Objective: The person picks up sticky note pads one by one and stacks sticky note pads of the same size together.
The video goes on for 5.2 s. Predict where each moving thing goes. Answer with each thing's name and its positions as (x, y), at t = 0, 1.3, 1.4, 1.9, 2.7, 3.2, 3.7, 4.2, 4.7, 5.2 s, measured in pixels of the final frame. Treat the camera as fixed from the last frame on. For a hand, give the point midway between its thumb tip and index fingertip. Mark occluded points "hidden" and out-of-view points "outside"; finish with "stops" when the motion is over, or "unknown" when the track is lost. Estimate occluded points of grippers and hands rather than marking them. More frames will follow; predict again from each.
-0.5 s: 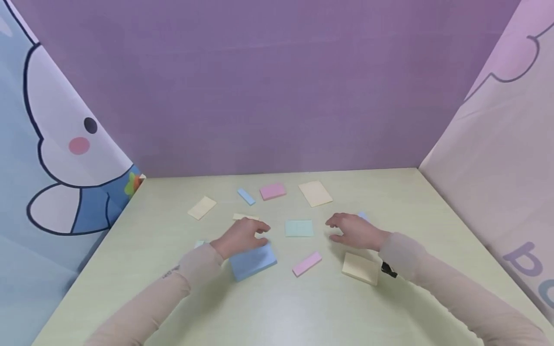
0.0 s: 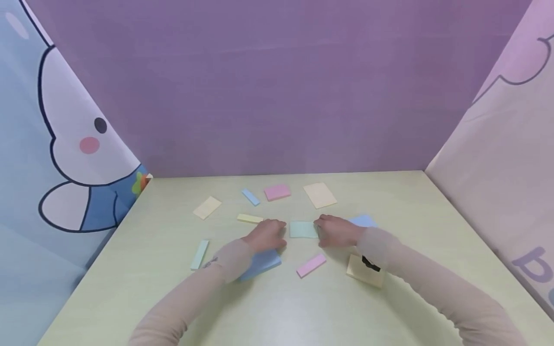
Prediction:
left hand: (284, 234) (292, 231) (292, 230) (292, 229) (292, 229) (291, 227) (289, 220) (261, 201) (232, 196) (209, 200)

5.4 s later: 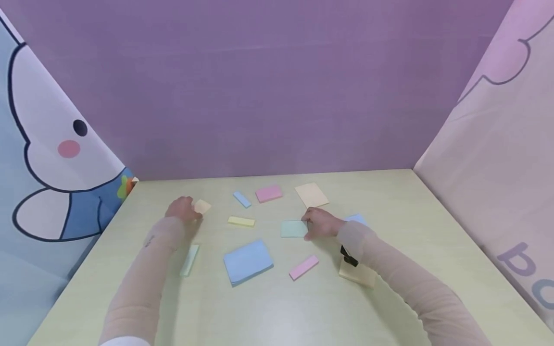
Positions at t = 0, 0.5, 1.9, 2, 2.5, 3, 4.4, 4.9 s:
cream rectangular sticky note pad: (198, 209) (198, 209) (200, 211) (200, 211) (201, 212) (205, 209) (232, 205) (244, 207)
left hand: (193, 209) (193, 217) (193, 216) (193, 216) (194, 215) (197, 213) (225, 211) (236, 214)

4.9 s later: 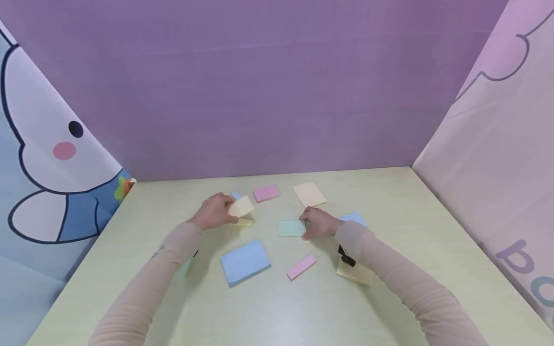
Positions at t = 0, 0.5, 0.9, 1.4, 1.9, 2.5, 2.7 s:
cream rectangular sticky note pad: (240, 208) (246, 208) (252, 209) (259, 210) (267, 212) (274, 212) (277, 214)
left hand: (233, 214) (240, 215) (247, 214) (254, 215) (261, 215) (268, 216) (271, 217)

